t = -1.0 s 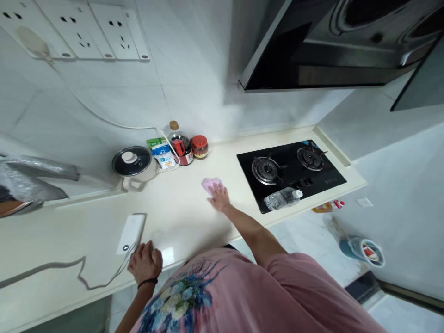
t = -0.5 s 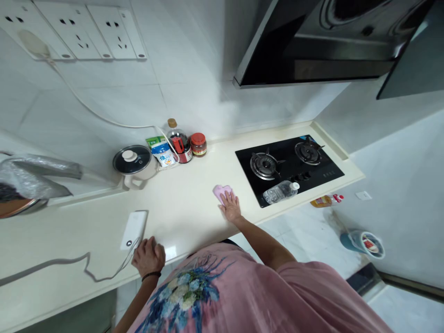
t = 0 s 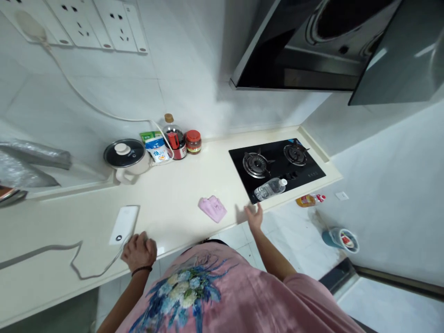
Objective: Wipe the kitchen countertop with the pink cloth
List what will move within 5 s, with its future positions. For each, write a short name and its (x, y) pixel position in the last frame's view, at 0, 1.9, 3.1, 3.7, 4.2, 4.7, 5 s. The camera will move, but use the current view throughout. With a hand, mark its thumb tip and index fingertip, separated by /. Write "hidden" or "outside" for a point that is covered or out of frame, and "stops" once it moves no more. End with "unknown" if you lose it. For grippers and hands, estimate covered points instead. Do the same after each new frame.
pink cloth: (212, 208) (212, 208) (217, 172) (185, 175) (156, 177) (189, 162) (209, 163)

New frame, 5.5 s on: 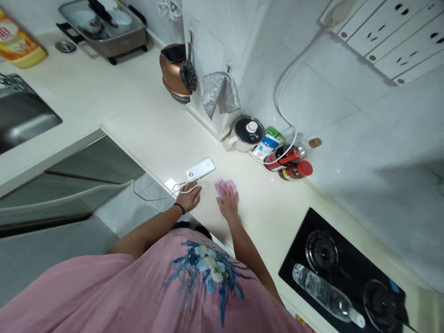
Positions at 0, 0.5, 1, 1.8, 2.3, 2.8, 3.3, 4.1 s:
pink cloth: (226, 190) (273, 232) (215, 216) (218, 218) (229, 177) (233, 162) (236, 224) (235, 225)
right hand: (220, 198)/(223, 186) (263, 228)/(273, 227) (207, 228)/(210, 214) (208, 232)/(210, 218) (223, 187)/(224, 176) (225, 171)/(228, 161) (224, 231)/(228, 220) (222, 233)/(228, 221)

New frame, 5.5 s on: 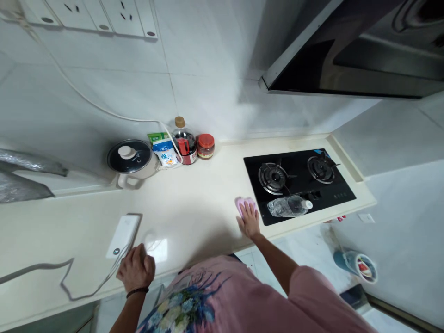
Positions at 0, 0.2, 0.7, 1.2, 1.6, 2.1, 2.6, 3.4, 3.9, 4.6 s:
pink cloth: (245, 206) (252, 218) (235, 155) (225, 165) (214, 168) (215, 183) (216, 203) (234, 213) (244, 222) (188, 218)
left hand: (146, 255)/(139, 245) (147, 256)/(139, 244) (145, 257)/(138, 245) (145, 258)/(140, 245) (145, 256)/(140, 245) (146, 255)/(142, 243) (146, 256)/(142, 244) (149, 255)/(145, 242) stops
right hand: (239, 216)/(240, 204) (244, 229)/(246, 216) (226, 163)/(229, 157) (220, 173)/(222, 165) (204, 177)/(209, 167) (208, 196)/(209, 186) (209, 216)/(212, 204) (224, 225)/(230, 212) (237, 236)/(238, 222) (202, 222)/(203, 206)

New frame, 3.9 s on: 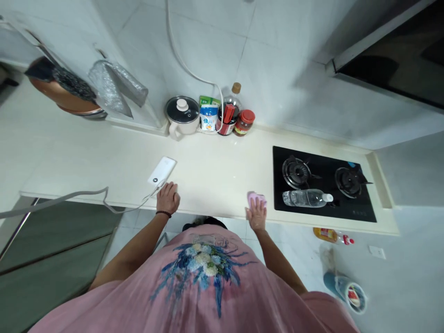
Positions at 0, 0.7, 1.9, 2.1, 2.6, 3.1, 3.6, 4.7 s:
pink cloth: (257, 200) (212, 179) (234, 171) (206, 149) (222, 148) (208, 144) (214, 169) (178, 194)
left hand: (176, 195)/(177, 186) (175, 194)/(177, 185) (236, 182)/(238, 171) (213, 159)/(211, 151) (229, 157)/(226, 148) (216, 152)/(212, 143) (221, 180)/(219, 169) (184, 207)/(185, 193)
right hand: (247, 209)/(251, 199) (222, 185)/(226, 174) (258, 196)/(268, 192) (258, 197)/(268, 193) (257, 201)/(267, 195) stops

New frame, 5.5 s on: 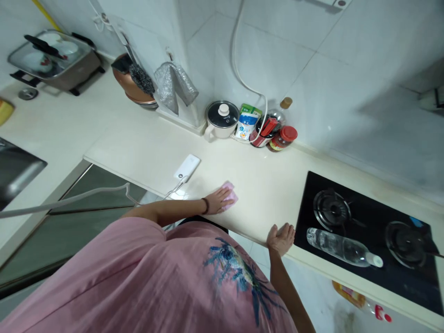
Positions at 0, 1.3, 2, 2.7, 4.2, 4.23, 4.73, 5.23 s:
pink cloth: (228, 194) (258, 169) (259, 213) (212, 187) (232, 165) (232, 167) (211, 181) (204, 182)
clear plastic water bottle: (343, 249) (343, 249) (343, 249) (343, 249) (343, 249) (343, 249) (343, 247) (281, 195)
left hand: (224, 210)/(233, 201) (260, 188)/(263, 181) (253, 228)/(263, 223) (217, 198)/(219, 185) (237, 178)/(237, 167) (238, 180)/(238, 169) (216, 195)/(217, 183) (210, 194)/(209, 181)
right hand: (276, 227)/(289, 225) (276, 227)/(288, 225) (276, 227)/(288, 225) (276, 228)/(288, 225) (279, 229)/(292, 229) (282, 231)/(295, 231) (327, 238)/(360, 257) (279, 205)/(289, 195)

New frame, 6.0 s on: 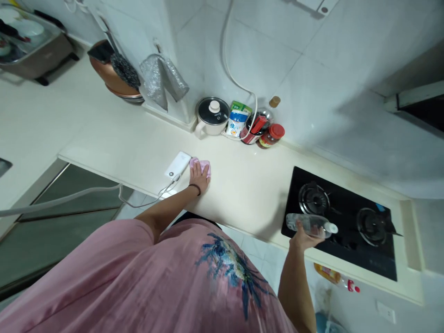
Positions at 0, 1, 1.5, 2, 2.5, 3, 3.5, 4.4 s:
pink cloth: (201, 168) (214, 148) (251, 188) (256, 163) (252, 161) (280, 163) (272, 210) (221, 149)
clear plastic water bottle: (311, 226) (322, 237) stops
left hand: (209, 178)/(206, 166) (231, 162)/(230, 154) (250, 202)/(255, 193) (260, 175)/(262, 165) (257, 173)/(258, 163) (282, 176)/(286, 167) (268, 220)/(277, 213) (231, 157)/(225, 148)
right hand: (299, 219)/(322, 225) (270, 221)/(281, 219) (270, 221)/(280, 220) (270, 221)/(279, 220) (270, 221)/(279, 220) (272, 224)/(283, 222) (274, 226)/(286, 225) (272, 223)/(281, 221)

